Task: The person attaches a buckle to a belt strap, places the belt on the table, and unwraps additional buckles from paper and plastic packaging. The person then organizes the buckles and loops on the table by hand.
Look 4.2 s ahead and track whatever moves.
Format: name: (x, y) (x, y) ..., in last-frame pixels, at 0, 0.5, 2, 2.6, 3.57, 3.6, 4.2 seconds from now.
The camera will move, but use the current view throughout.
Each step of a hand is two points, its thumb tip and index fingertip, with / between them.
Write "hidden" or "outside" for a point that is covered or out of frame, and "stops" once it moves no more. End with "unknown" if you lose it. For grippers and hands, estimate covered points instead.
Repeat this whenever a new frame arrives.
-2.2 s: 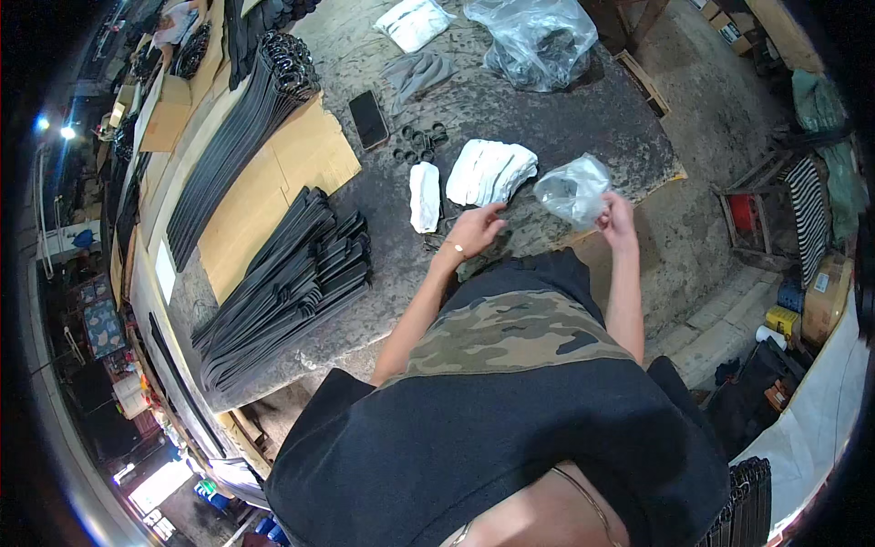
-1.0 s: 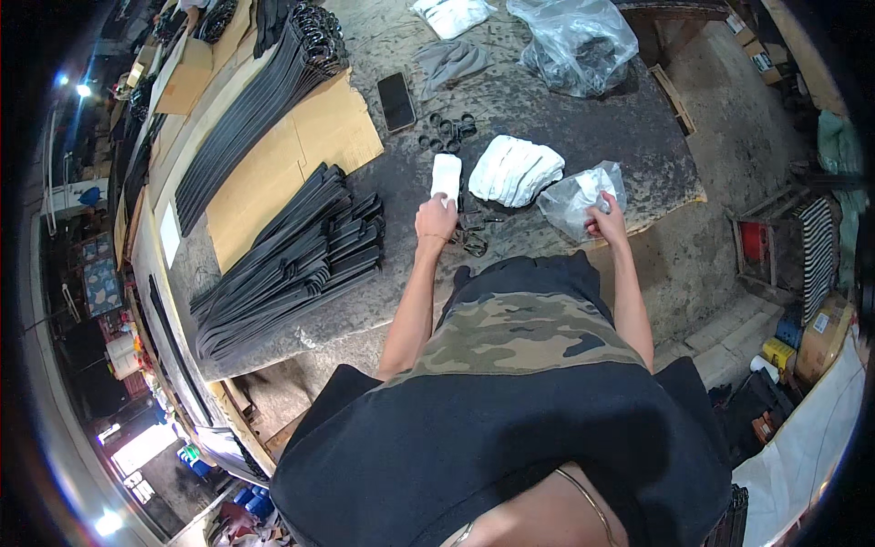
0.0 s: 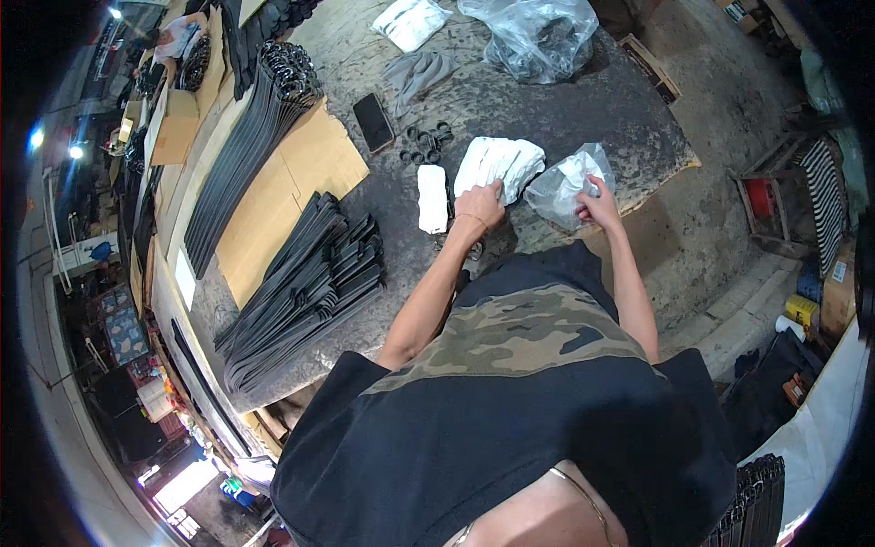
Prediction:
small clear plastic bag: (567, 186) (583, 186) (561, 184) (557, 181) (597, 169) (589, 167) (578, 188)
stack of white paper packets: (499, 170) (498, 170) (483, 183) stops
white paper buckle wrapper: (432, 198) (432, 198) (422, 198) (449, 246) (587, 168) (585, 168) hidden
left hand: (495, 201)/(502, 184) (511, 209)/(519, 192) (400, 168)/(404, 170) (435, 243)/(451, 227) (566, 160)/(577, 159) (572, 165)/(579, 165) (555, 181)/(546, 177)
right hand: (579, 196)/(585, 177) (595, 196)/(602, 182) (579, 188)/(581, 175) (588, 165)/(592, 156) (552, 216)/(542, 210) (551, 216)/(541, 210) (595, 189)/(593, 168)

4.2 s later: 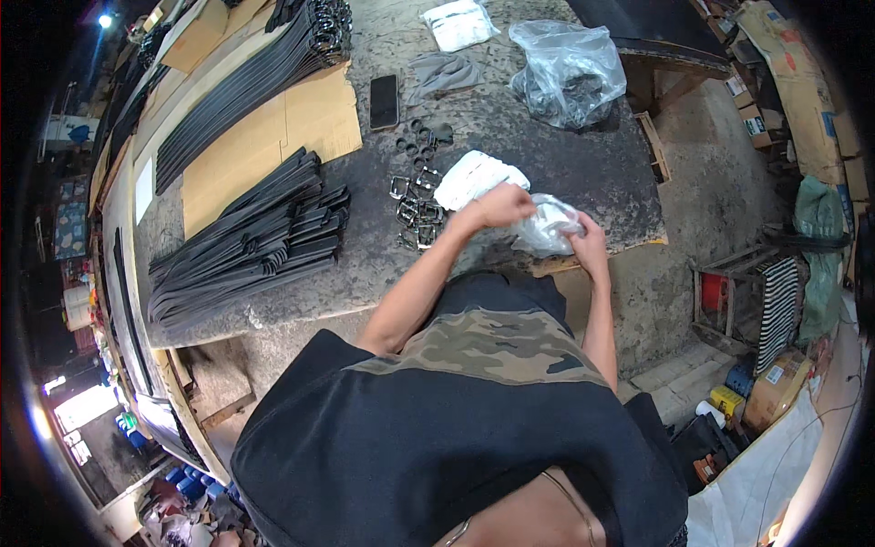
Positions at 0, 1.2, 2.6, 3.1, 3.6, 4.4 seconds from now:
small clear plastic bag: (550, 226) (541, 218) (529, 232) (530, 225) (528, 222) (573, 245)
white paper buckle wrapper: hidden (432, 181) (424, 200) (410, 158) (433, 161) (558, 234)
left hand: (531, 212)/(523, 207) (422, 172)/(427, 168) (420, 182)/(420, 179) (352, 157)/(368, 142) (412, 165)/(423, 146) (531, 243)/(533, 231)
right hand: (564, 232)/(569, 212) (558, 212)/(558, 201) (548, 228)/(548, 218) (552, 224)/(566, 191) (559, 230)/(551, 212) (529, 242)/(543, 212)

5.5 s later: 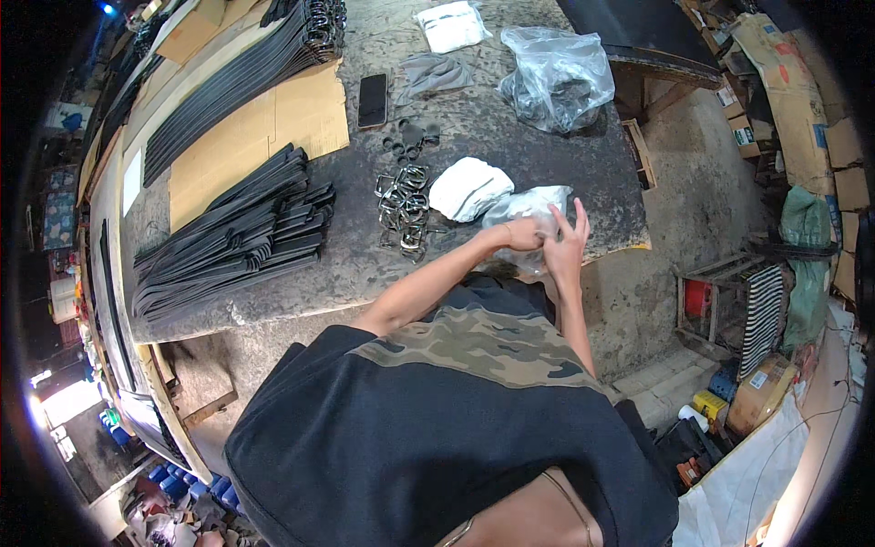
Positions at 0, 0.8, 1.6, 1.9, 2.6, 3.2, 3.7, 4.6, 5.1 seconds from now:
small clear plastic bag: (530, 213) (526, 237) (521, 240) (514, 237) (508, 216) (502, 216) (498, 217) (510, 215) (500, 242)
white paper buckle wrapper: hidden (445, 185) (422, 184) (403, 191) (410, 194) (399, 206) (391, 190) (503, 261) (471, 199)
left hand: (540, 245)/(544, 238) (449, 179)/(438, 169) (418, 185)/(415, 175) (392, 196)/(387, 190) (400, 200)/(395, 198) (401, 196)/(395, 192) (392, 178)/(394, 174) (499, 269)/(489, 250) (474, 211)/(472, 195)
right hand: (548, 224)/(550, 210) (554, 214)/(557, 220) (547, 219)/(546, 219) (541, 213)/(540, 212) (536, 198)/(541, 201) (532, 201)/(537, 201) (524, 202)/(530, 201) (542, 210)/(527, 215) (532, 210)/(518, 215)

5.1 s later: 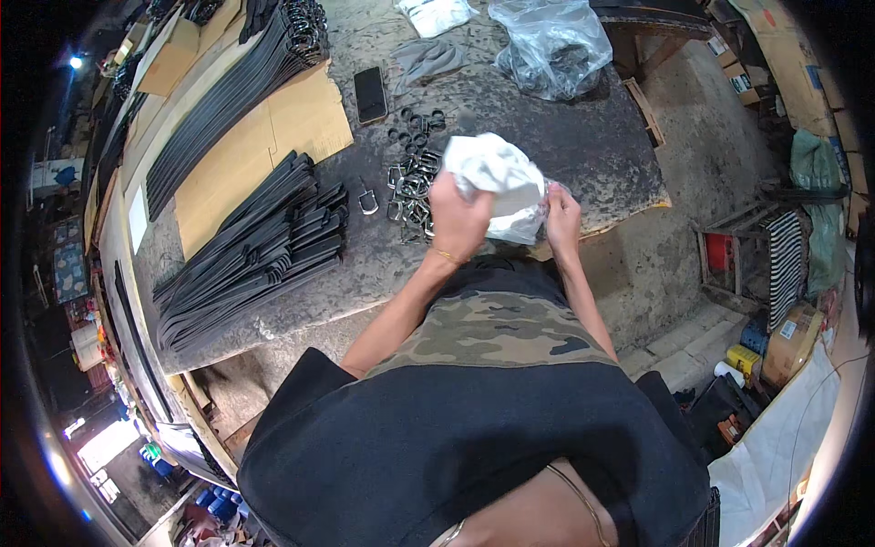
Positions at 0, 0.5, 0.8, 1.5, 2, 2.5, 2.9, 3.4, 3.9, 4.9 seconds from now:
small clear plastic bag: (525, 219) (528, 198) (561, 168) (571, 171) (563, 176) (559, 177) stops
white paper buckle wrapper: (495, 178) (530, 192) (568, 162) hidden hidden hidden hidden hidden hidden hidden
white paper buckle wrapper: hidden hidden hidden hidden (468, 166) (456, 153) (413, 192) (414, 178) (415, 193) (403, 168)
left hand: (499, 190)/(494, 174) (542, 209)/(541, 202) (581, 184)/(579, 173) (566, 187)/(560, 181) (472, 166)/(463, 156) (455, 161)/(442, 155) (416, 194)/(404, 186) (419, 192)/(411, 185) (406, 187)/(398, 189) (393, 169)/(387, 167)
right hand: (553, 183)/(539, 189) (540, 201)/(538, 193) (584, 183)/(585, 173) (579, 169)/(580, 168) (568, 169)/(569, 168) (566, 171)/(568, 170) (560, 171)/(562, 170) (560, 172)/(564, 174) (557, 174)/(561, 176) (551, 173)/(555, 174)

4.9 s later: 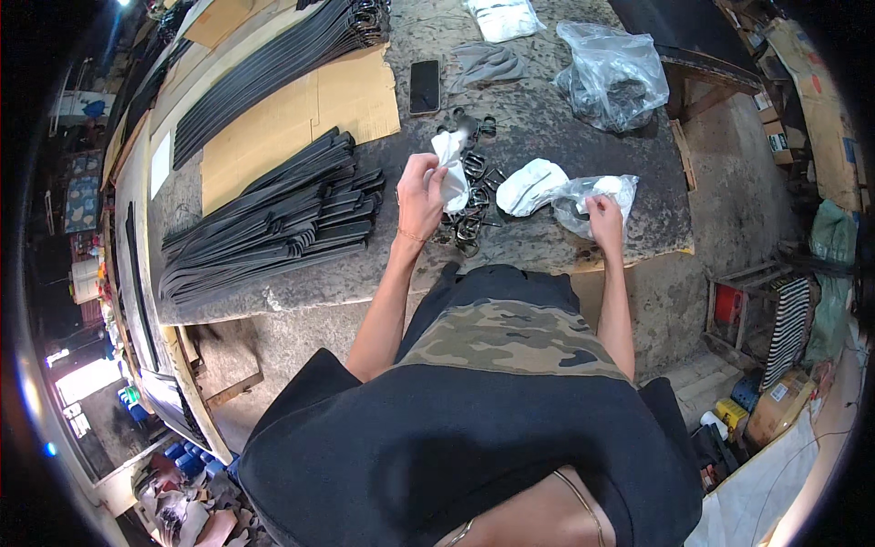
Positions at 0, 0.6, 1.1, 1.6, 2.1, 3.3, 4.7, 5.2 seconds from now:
small clear plastic bag: (592, 204) (592, 203) (590, 200) (597, 192) (600, 203) (607, 196) (598, 193) (597, 178)
white paper buckle wrapper: (451, 168) (448, 182) (455, 177) (566, 219) (599, 201) hidden hidden hidden
white paper buckle wrapper: hidden hidden hidden hidden hidden (518, 185) (486, 169) (583, 208)
left hand: (441, 167)/(435, 164) (424, 165)/(424, 164) (410, 160)/(416, 158) (558, 204)/(558, 192) (592, 184)/(607, 187) (525, 185)/(514, 169) (441, 149)/(436, 146) (587, 196)/(597, 191)
right hand: (589, 199)/(591, 201) (589, 198)/(591, 200) (595, 196)/(598, 196) (604, 199)/(600, 197) (586, 230)/(583, 222) (625, 206)/(624, 201) (611, 200)/(612, 196) (613, 206)/(614, 201)

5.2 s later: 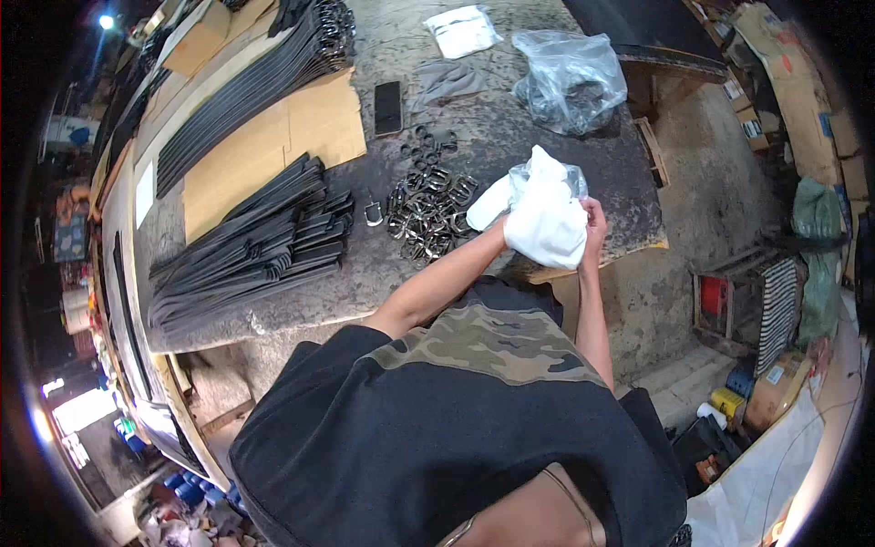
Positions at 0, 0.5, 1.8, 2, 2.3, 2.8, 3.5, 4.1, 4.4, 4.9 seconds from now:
small clear plastic bag: (558, 182) (542, 196) (567, 203) (563, 202) (559, 202) (557, 201) (559, 202) (561, 205) (573, 210) (584, 221)
white paper buckle wrapper: hidden hidden (505, 192) (493, 199) (447, 208) (426, 200) (434, 212) (428, 189) (511, 187) (564, 210)
left hand: (550, 201)/(560, 195) (539, 185)/(556, 185) (507, 209)/(494, 186) (494, 202)/(479, 182) (436, 194)/(455, 193) (435, 203)/(414, 197) (417, 196)/(409, 202) (387, 168)/(386, 170) (492, 177)/(477, 160) (568, 214)/(562, 205)
right hand: (577, 208)/(577, 204) (570, 207)/(577, 208) (598, 202)/(596, 192) (588, 198)/(585, 188) (577, 191)/(576, 185) (573, 192)/(574, 186) (567, 195)/(568, 190) (570, 198)/(572, 192) (570, 188)/(572, 183) (583, 194)/(580, 194)

